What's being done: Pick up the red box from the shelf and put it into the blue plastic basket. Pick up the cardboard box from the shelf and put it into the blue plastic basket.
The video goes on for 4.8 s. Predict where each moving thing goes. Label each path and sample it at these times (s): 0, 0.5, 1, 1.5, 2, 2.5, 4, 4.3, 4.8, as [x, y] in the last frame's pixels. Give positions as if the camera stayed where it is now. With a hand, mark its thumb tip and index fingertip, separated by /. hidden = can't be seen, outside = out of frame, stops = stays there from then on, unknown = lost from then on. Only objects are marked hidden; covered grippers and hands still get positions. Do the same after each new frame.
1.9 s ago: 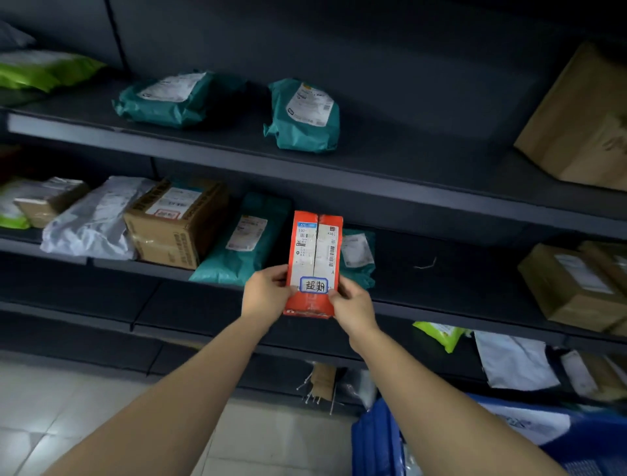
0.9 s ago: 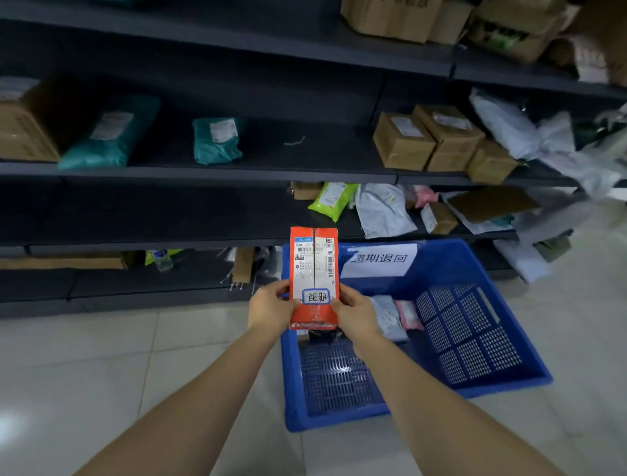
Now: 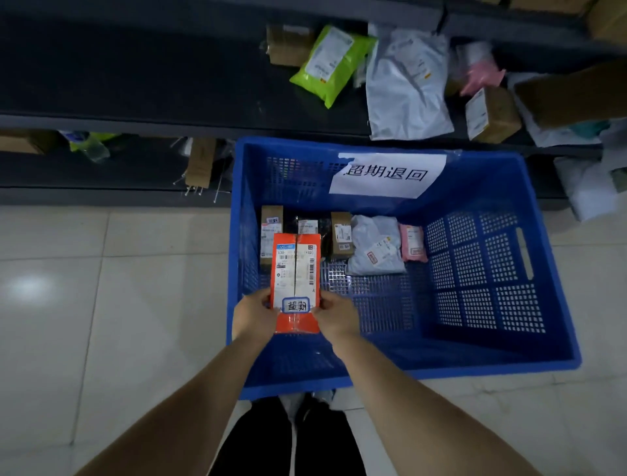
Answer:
red box with white label: [296, 282] [286, 301] [272, 314] [273, 313] [273, 302] [273, 302] hidden hidden hidden
left hand: [277, 304]/[283, 293] [273, 311]/[278, 304] [267, 323]/[264, 319] [271, 327]/[267, 318] [283, 298]/[287, 292] [222, 229]/[222, 208] outside outside outside
right hand: [311, 301]/[304, 292] [300, 310]/[295, 312] [283, 322]/[282, 325] [286, 323]/[282, 320] [314, 298]/[316, 285] [292, 216]/[287, 188] outside outside outside

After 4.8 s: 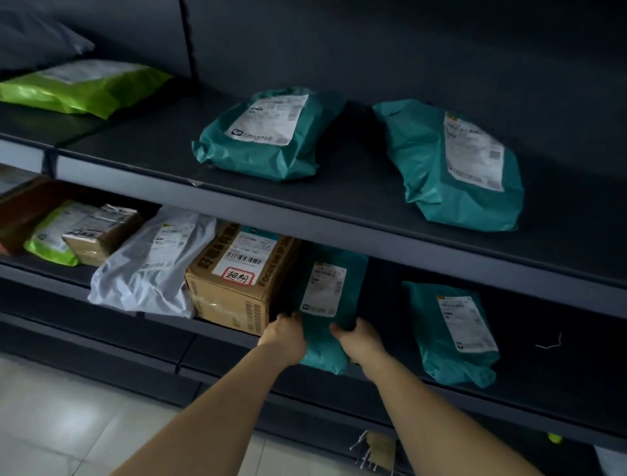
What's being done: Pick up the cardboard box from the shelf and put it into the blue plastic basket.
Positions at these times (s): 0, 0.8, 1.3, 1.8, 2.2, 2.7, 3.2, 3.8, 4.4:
long teal mailer bag: [325, 302] [340, 310] [343, 305] stops
printed cardboard box with blue sticker: [242, 274] [242, 274] [247, 277] [246, 276] [230, 302] outside outside hidden outside
left hand: [299, 334]/[294, 315] [320, 320]/[313, 295] [207, 270]/[206, 255] [201, 277]/[204, 274] [176, 333]/[181, 316] outside outside unknown
right hand: [330, 325]/[335, 325] [355, 325]/[378, 309] [270, 276]/[290, 270] [264, 291]/[274, 289] [264, 345]/[265, 323] outside outside unknown

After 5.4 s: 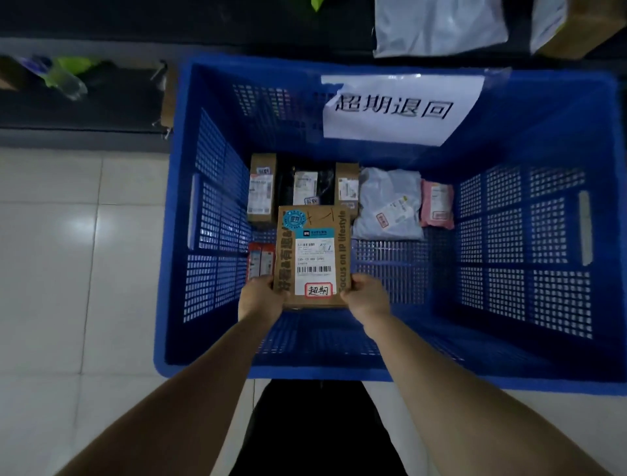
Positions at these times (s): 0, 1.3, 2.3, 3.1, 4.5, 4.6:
printed cardboard box with blue sticker: [315, 256] [297, 267] [143, 414] hidden hidden hidden
left hand: [286, 291]/[285, 289] [274, 287]/[273, 285] outside unknown
right hand: [343, 288]/[336, 289] [314, 281]/[317, 281] outside unknown

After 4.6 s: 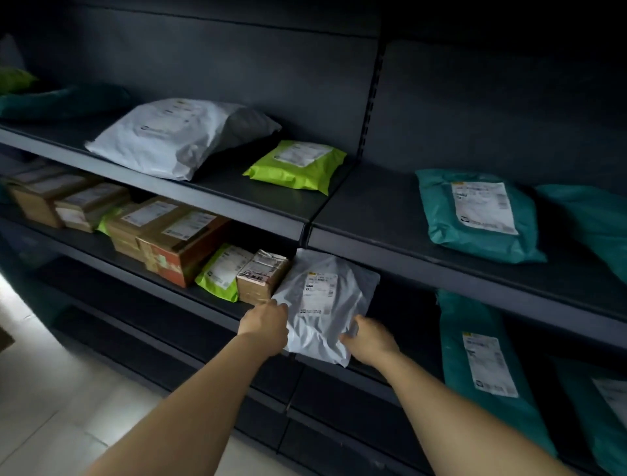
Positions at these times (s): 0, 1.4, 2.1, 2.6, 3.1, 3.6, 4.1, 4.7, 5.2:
light grey mailer bag: [323, 305] [348, 329] [352, 324] [352, 324] [352, 324] [352, 324] [352, 324] [352, 324] hidden
small cardboard box with white label: [263, 276] [263, 276] [263, 276] [262, 276] [257, 314] [264, 411] outside hidden hidden
left hand: [282, 326]/[281, 313] [305, 303]/[312, 307] [247, 274]/[248, 278] [242, 287]/[248, 282] [229, 331]/[236, 316] [224, 431]/[240, 408] outside unknown
right hand: [338, 333]/[350, 330] [378, 340]/[392, 339] [271, 283]/[273, 290] [268, 299]/[276, 286] [269, 345]/[276, 320] [275, 474]/[279, 431] outside unknown

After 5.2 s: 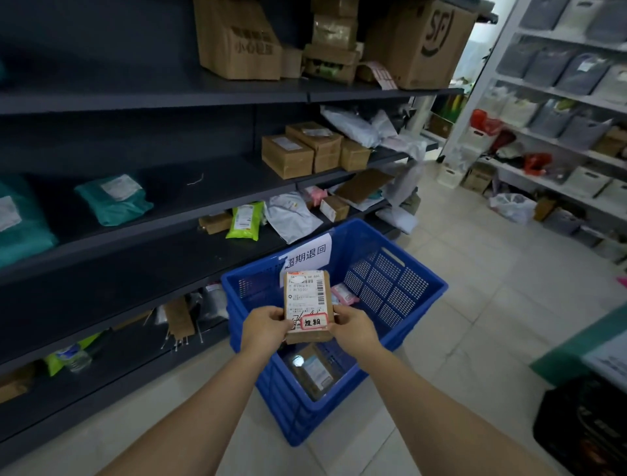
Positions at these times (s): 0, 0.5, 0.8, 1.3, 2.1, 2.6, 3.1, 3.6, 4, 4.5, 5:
small cardboard box with white label: [308, 305] [357, 285] [372, 289] [360, 289] [347, 334] [338, 358] [337, 360] [337, 360] [337, 360] hidden hidden
left hand: [291, 323]/[292, 316] [346, 301]/[344, 297] [365, 306]/[362, 303] [357, 303]/[353, 303] [347, 346]/[347, 348] [345, 371]/[337, 374] [345, 379]/[330, 376] [343, 353]/[339, 354] [332, 320]/[325, 317] [312, 302]/[301, 301] [224, 368]/[215, 366]
right hand: [330, 326]/[321, 311] [372, 297]/[366, 290] [384, 295]/[379, 293] [372, 292]/[368, 294] [355, 337]/[355, 340] [354, 362]/[346, 362] [355, 366]/[344, 360] [358, 336]/[349, 332] [346, 295]/[339, 294] [324, 268]/[308, 265] [252, 295]/[226, 283]

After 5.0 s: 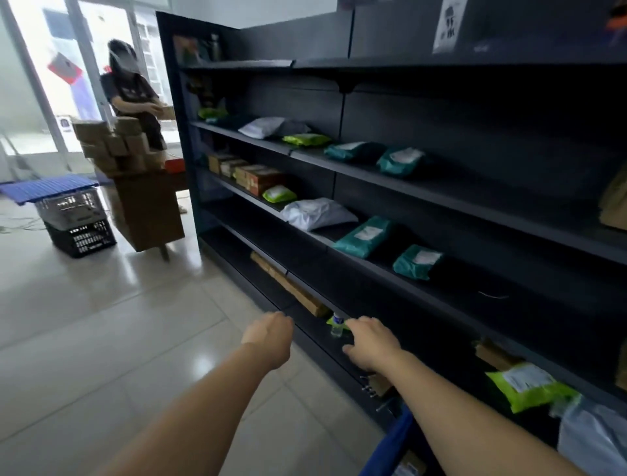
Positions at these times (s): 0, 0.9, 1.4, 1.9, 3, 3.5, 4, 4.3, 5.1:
left hand: [279, 338]/[282, 334] [206, 223]/[211, 224] [229, 198]/[232, 197] [238, 182]/[240, 181] [268, 193]/[269, 193] [270, 195]/[273, 198] [273, 190]/[280, 190] [258, 171]/[263, 168] [246, 177]/[251, 175]
right hand: [342, 343]/[348, 324] [252, 233]/[258, 223] [258, 203]/[264, 196] [258, 186]/[264, 182] [277, 200]/[286, 201] [286, 199]/[288, 200] [283, 195]/[293, 197] [263, 178]/[272, 182] [255, 183]/[263, 185]

